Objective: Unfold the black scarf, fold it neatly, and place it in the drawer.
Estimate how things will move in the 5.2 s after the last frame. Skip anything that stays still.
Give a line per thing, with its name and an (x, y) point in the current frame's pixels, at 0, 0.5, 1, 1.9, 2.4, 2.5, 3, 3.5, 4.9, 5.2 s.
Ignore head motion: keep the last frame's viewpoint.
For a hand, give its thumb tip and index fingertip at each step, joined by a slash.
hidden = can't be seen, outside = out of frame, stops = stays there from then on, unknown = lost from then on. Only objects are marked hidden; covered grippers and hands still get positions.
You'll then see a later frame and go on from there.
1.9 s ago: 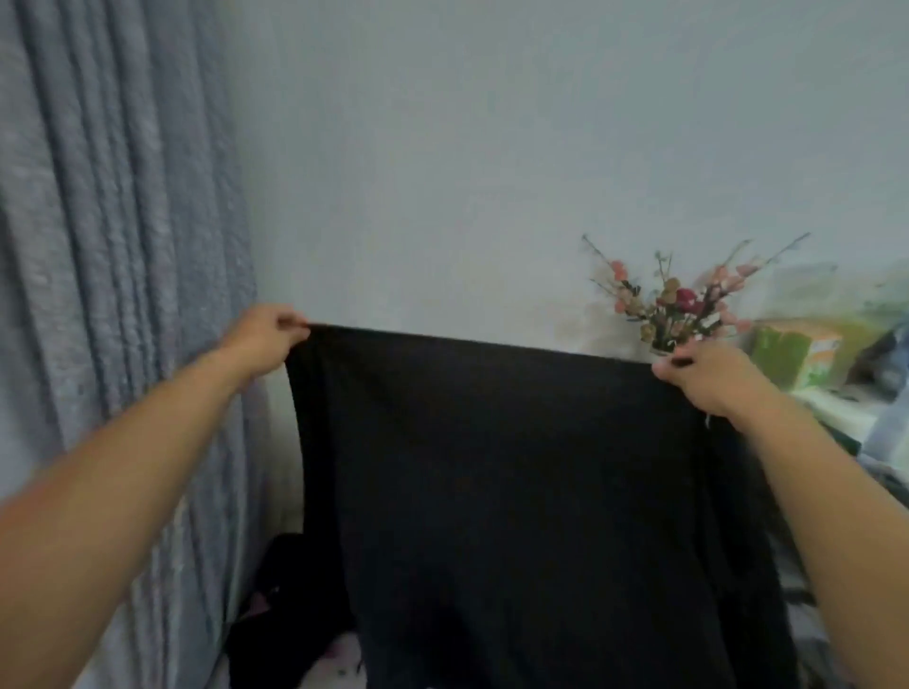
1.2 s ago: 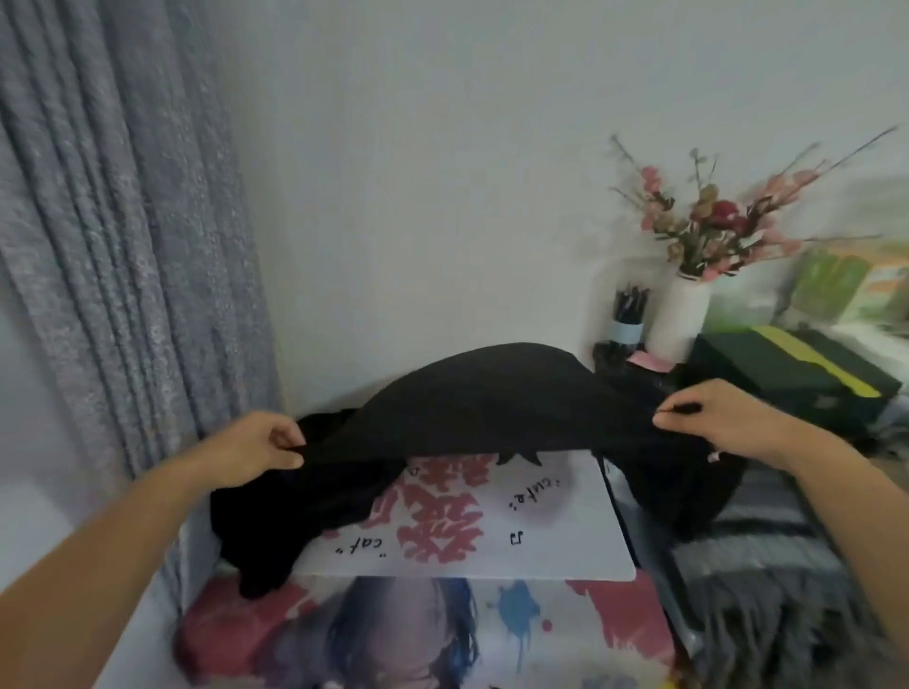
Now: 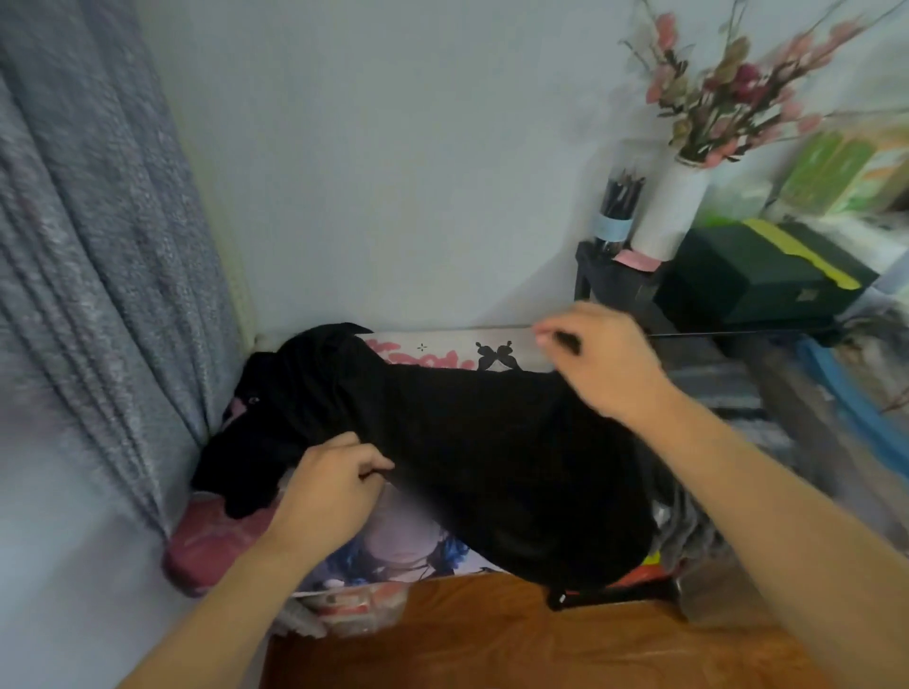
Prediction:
black scarf: (462, 440) (408, 401) (405, 420) (425, 416) (419, 410) (421, 421) (429, 421) (435, 408) (438, 454) (437, 133)
left hand: (371, 479)/(390, 471) (424, 458)/(421, 439) (419, 472)/(423, 469) (388, 424)/(393, 414) (363, 407)/(390, 405) (391, 422)/(407, 428) (383, 473)/(372, 476) (390, 453)/(382, 422) (265, 409)/(266, 407) outside
right hand: (542, 341)/(536, 330) (435, 443)/(422, 436) (481, 420)/(464, 412) (527, 342)/(510, 337) (529, 327)/(514, 322) (528, 318)/(513, 315) (574, 252)/(557, 251) (566, 223)/(551, 226) (589, 377)/(590, 383) outside

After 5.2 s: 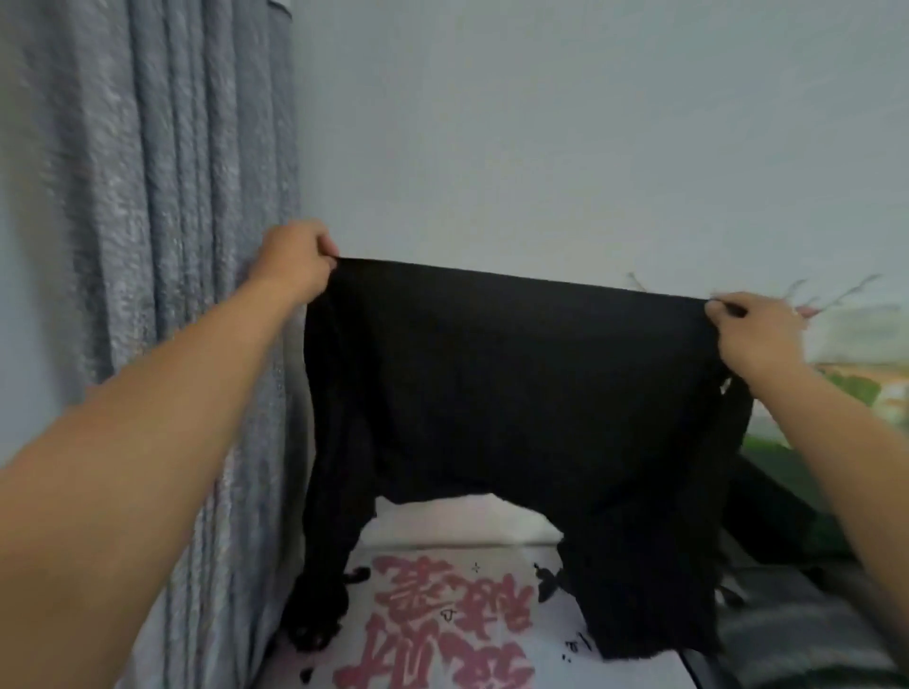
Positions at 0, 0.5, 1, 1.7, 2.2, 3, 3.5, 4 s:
black scarf: (518, 398) (525, 518) outside outside (506, 653) (519, 618) outside outside
left hand: (328, 265)/(334, 260) (332, 564)/(353, 562) outside outside outside (335, 636)/(369, 600) outside outside
right hand: (714, 304)/(709, 305) (704, 567)/(706, 576) outside (652, 647)/(635, 633) outside (658, 581)/(652, 573) outside outside

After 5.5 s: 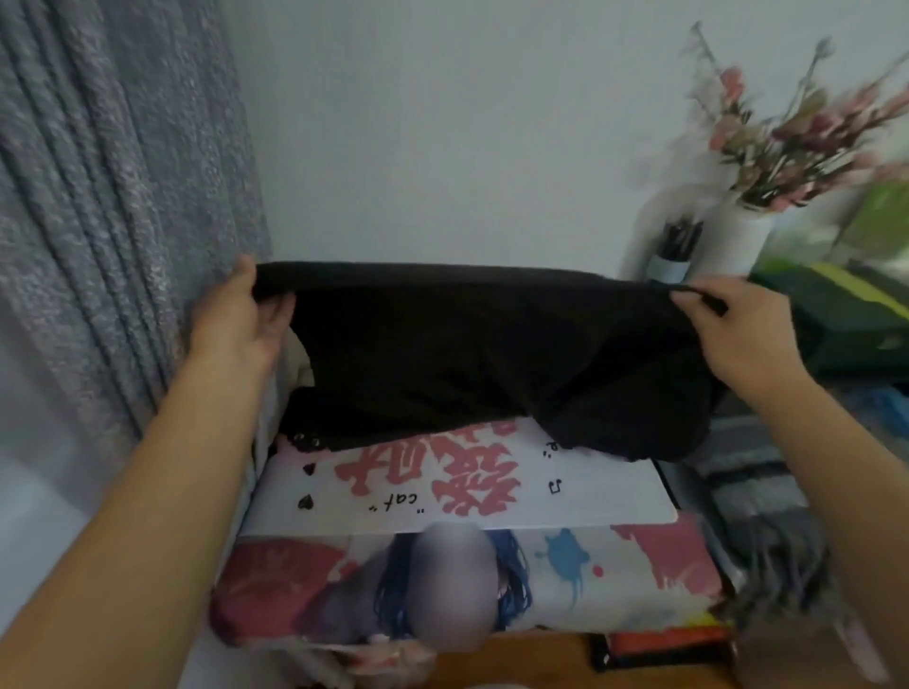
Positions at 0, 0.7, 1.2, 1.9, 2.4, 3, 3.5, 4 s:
black scarf: (497, 355) (477, 494) (479, 495) (505, 279) (552, 230) (538, 336) (495, 388) (484, 512)
left hand: (251, 256)/(261, 262) (277, 598)/(273, 611) (276, 612)/(276, 644) (266, 118)/(279, 117) (234, 30)/(251, 7) (307, 188)/(322, 178) (251, 398)/(259, 389) (253, 612)/(254, 603)
right hand: (680, 296)/(677, 290) (579, 578)/(578, 575) (587, 565)/(586, 567) (710, 191)/(707, 200) (763, 89)/(756, 93) (680, 206)/(677, 212) (636, 433)/(637, 436) (581, 629)/(579, 631)

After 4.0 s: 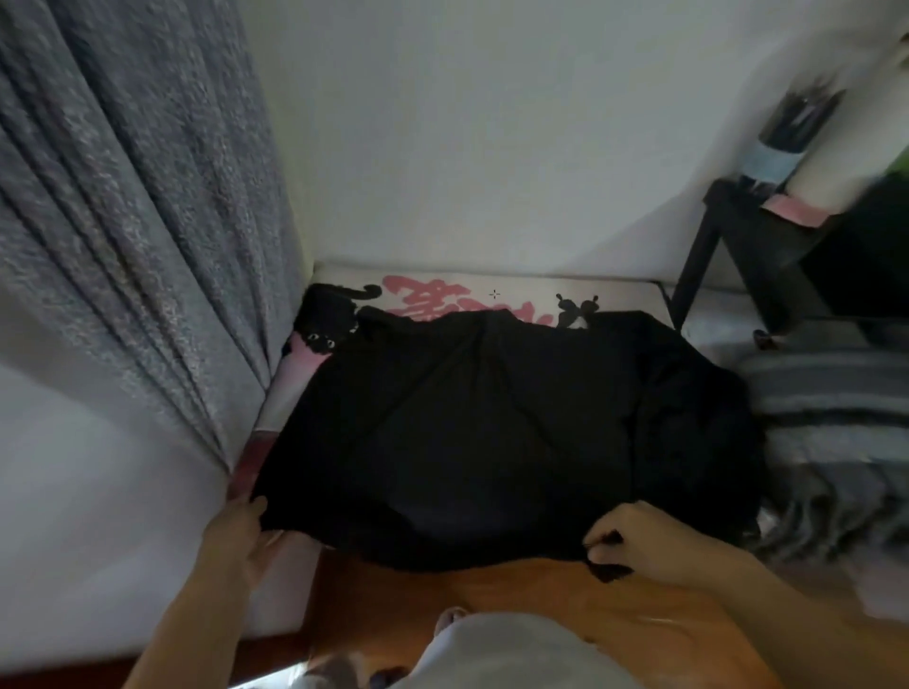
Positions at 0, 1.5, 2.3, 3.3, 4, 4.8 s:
black scarf: (504, 433) (545, 427) (558, 412) (594, 330) (510, 372) (477, 465)
left hand: (267, 504)/(269, 494) (423, 416)/(432, 434) (409, 447)/(410, 436) (367, 278)/(396, 267) (305, 426)/(317, 417) (382, 454)/(373, 438)
right hand: (594, 560)/(592, 561) (642, 405)/(635, 415) (582, 458)/(584, 446) outside/(640, 10) outside (406, 356)/(400, 345)

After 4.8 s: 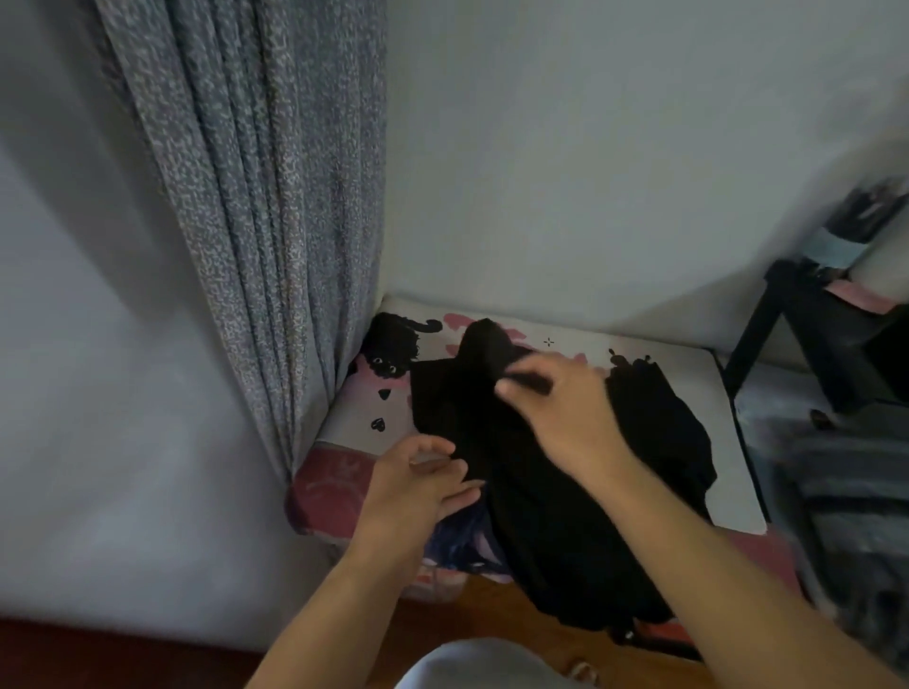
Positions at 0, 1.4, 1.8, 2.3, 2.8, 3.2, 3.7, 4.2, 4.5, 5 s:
black scarf: (554, 490) (559, 420) (594, 457) (604, 469) (608, 470) (607, 476) stops
left hand: (463, 468)/(455, 453) (461, 437)/(468, 404) (474, 517)/(488, 495) (534, 490)/(517, 459) (451, 397)/(454, 397) (521, 480)/(517, 452) (526, 473)/(521, 438) (488, 439)/(486, 419) (475, 490)/(484, 461) (565, 456)/(562, 451)
right hand: (499, 381)/(495, 371) (547, 437)/(528, 420) (732, 399)/(710, 390) (783, 446)/(764, 443) (843, 493)/(829, 482) (833, 553)/(828, 542) (824, 581)/(819, 575) (849, 594)/(850, 592) (838, 587)/(834, 577) (830, 579)/(815, 567)

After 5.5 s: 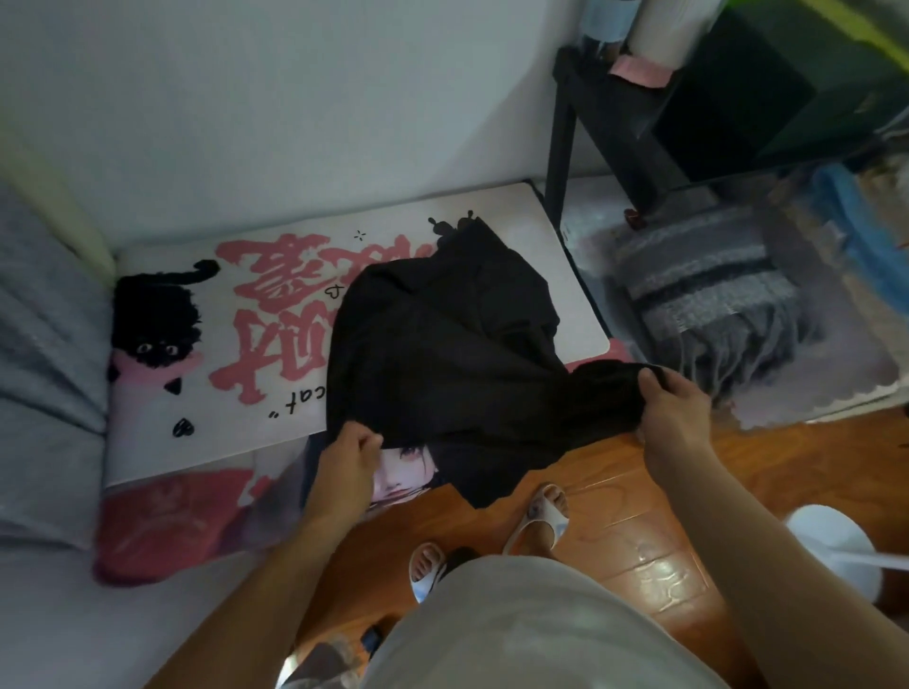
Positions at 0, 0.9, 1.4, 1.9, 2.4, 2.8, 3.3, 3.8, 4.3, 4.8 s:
black scarf: (462, 369) (462, 382) (471, 382) (472, 379) (546, 155) outside outside (709, 446) (526, 547) (533, 579)
left hand: (380, 439)/(381, 449) (322, 398)/(320, 396) (303, 395)/(300, 364) (247, 361)/(260, 357) outside unknown
right hand: (645, 370)/(631, 368) (677, 388)/(673, 377) (671, 380)/(668, 371) (698, 332)/(677, 333) outside unknown

